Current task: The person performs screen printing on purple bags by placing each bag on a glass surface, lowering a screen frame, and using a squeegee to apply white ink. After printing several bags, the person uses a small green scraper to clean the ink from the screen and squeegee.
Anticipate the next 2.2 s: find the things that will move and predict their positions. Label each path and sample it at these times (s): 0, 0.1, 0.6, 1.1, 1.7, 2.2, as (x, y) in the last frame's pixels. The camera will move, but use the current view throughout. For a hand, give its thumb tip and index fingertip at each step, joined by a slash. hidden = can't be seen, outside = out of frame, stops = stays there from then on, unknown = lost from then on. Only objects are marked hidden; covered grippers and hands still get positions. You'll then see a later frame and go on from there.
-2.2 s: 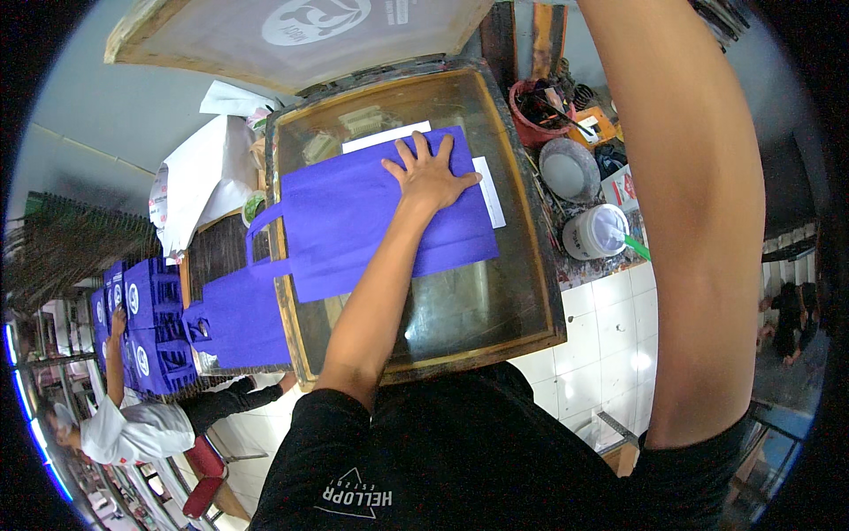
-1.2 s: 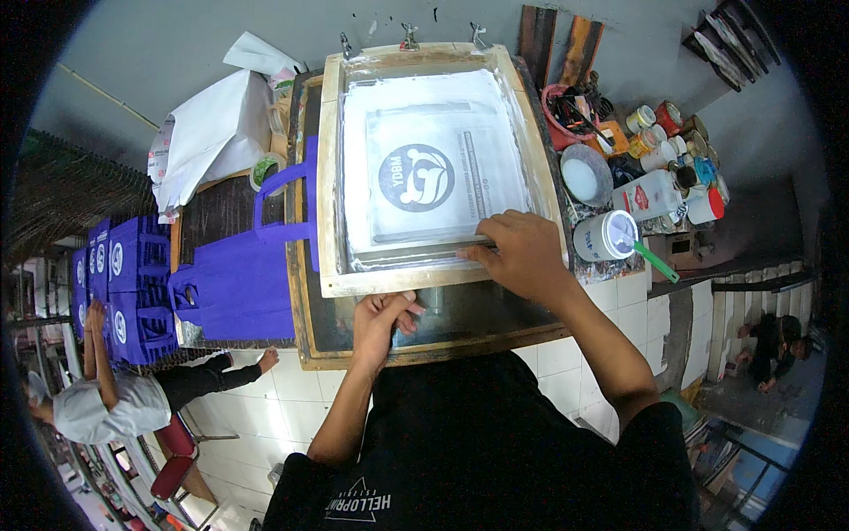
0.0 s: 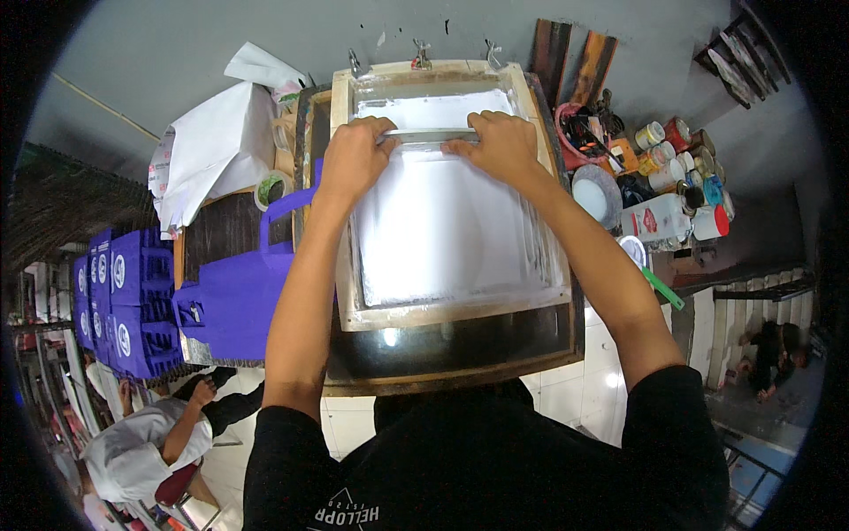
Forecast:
wooden screen printing frame: (448, 199) (448, 199) (448, 199) (454, 200) (441, 160) (421, 34)
squeegee: (427, 137) (431, 149) (444, 265) (454, 285) (465, 92) hidden
purple tote bag: (295, 212) (295, 212) (295, 212) (295, 212) (437, 244) (390, 210)
left hand: (396, 142)/(390, 124) (400, 153)/(392, 141) (402, 273)/(399, 262) (386, 325)/(337, 280) (380, 282)/(365, 253) (309, 250)/(299, 250)
right hand: (445, 150)/(477, 130) (450, 162)/(482, 143) (465, 272)/(497, 255) (489, 297)/(495, 283) (547, 133)/(582, 117) outside

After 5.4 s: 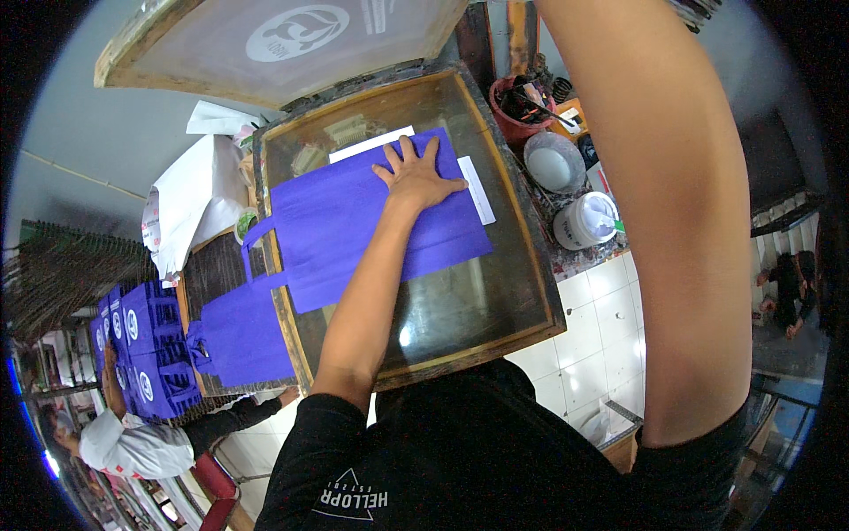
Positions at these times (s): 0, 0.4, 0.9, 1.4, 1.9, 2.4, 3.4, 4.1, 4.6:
wooden screen printing frame: (292, 37) (293, 38) (319, 94) (387, 204) stops
squeegee: hidden hidden (261, 46) (393, 278) (394, 278) (398, 280) (358, 120) (361, 162) (393, 278)
purple tote bag: hidden (371, 224) (239, 242) stops
right hand: outside outside (323, 8)/outside (423, 276)/(443, 259) (421, 275)/(441, 260) (425, 277)/(444, 264) (377, 124)/(391, 94) (380, 169)/(410, 143) (425, 275)/(447, 254)

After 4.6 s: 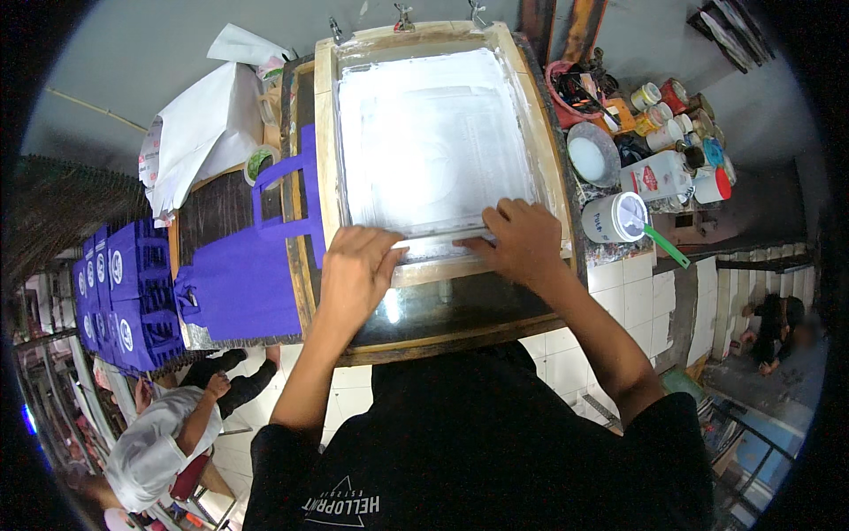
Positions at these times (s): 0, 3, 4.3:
wooden screen printing frame: (435, 157) hidden outside
purple tote bag: (241, 285) (241, 290) (168, 306)
left hand: (399, 251)/(396, 241) (267, 294)/(248, 277) (144, 343)/(135, 323)

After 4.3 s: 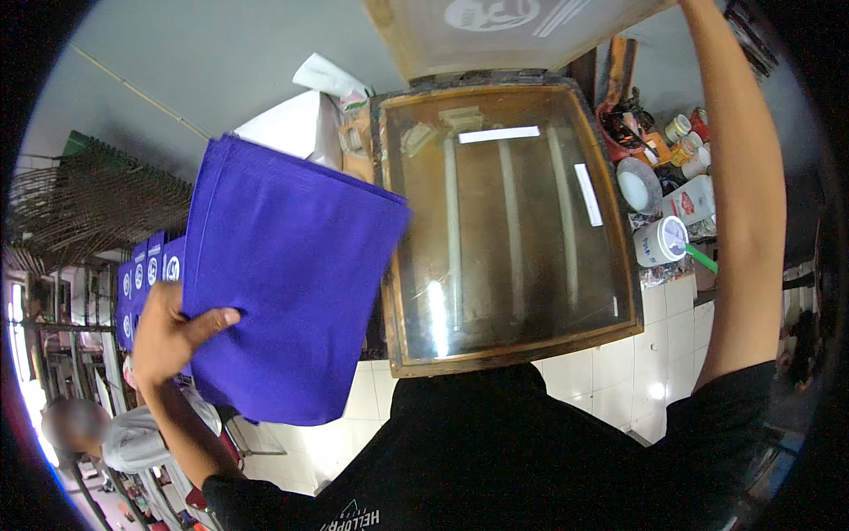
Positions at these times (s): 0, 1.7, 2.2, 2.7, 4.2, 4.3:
wooden screen printing frame: (511, 27) hidden hidden (517, 24) (517, 186) (518, 185)
purple tote bag: (289, 279) hidden hidden (482, 211) (394, 217) (394, 217)

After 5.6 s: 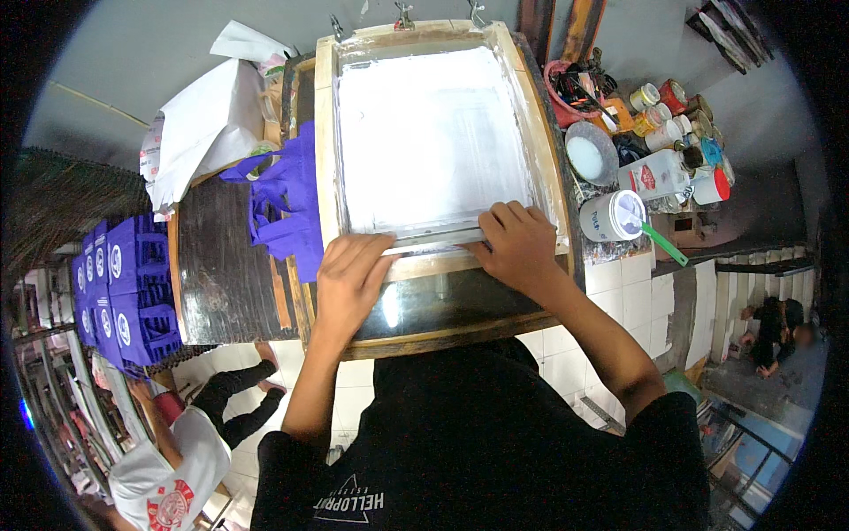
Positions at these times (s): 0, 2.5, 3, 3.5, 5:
wooden screen printing frame: (435, 153) outside hidden hidden (433, 152)
squeegee: (435, 240) hidden hidden hidden (402, 90)
purple tote bag: hidden (398, 186) (404, 183) (403, 179) (293, 198)
left hand: (397, 272)/(382, 234) (501, 153)/(475, 107) (509, 152)/(471, 105) (513, 137)/(469, 90) (414, 287)/(427, 287)

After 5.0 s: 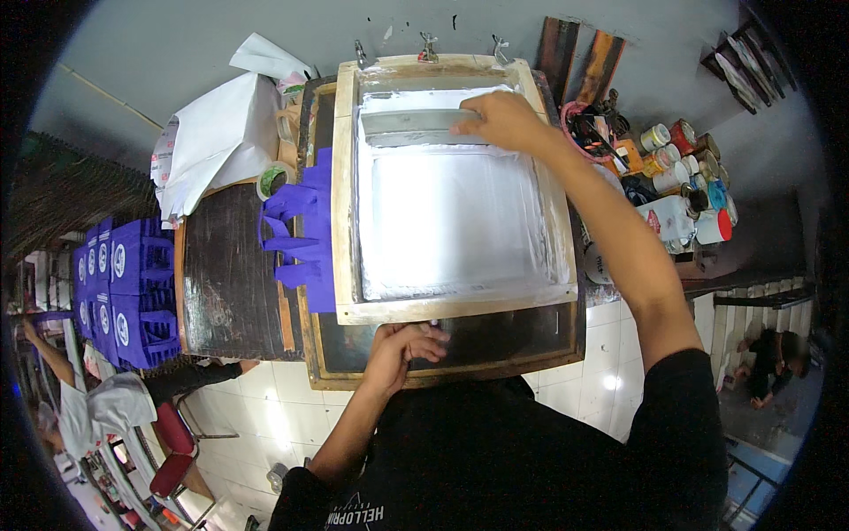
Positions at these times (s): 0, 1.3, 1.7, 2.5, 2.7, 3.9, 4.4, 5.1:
wooden screen printing frame: (451, 192) (452, 192) (452, 192) (438, 135) (447, 78) (478, 11) (414, 7) (410, 12)
squeegee: (424, 125) (444, 225) (445, 286) (482, 64) outside hidden hidden hidden
purple tote bag: (309, 228) (309, 228) (309, 228) (437, 217) (430, 199) (228, 276) stops
purple tote bag: hidden hidden hidden (438, 285) (438, 285) (408, 230) (421, 218) (424, 211)
left hand: (423, 323)/(435, 324) (409, 230)/(401, 221) (408, 314)/(393, 275) (356, 275)/(357, 251) (337, 280)/(340, 254) (351, 222)/(324, 188) (521, 199)/(499, 153) (527, 195)/(503, 147)
right hand: (455, 132)/(469, 119) (466, 234)/(505, 222) (485, 290)/(502, 275) (565, 104)/(607, 96) (575, 26)/(606, 28) outside outside outside

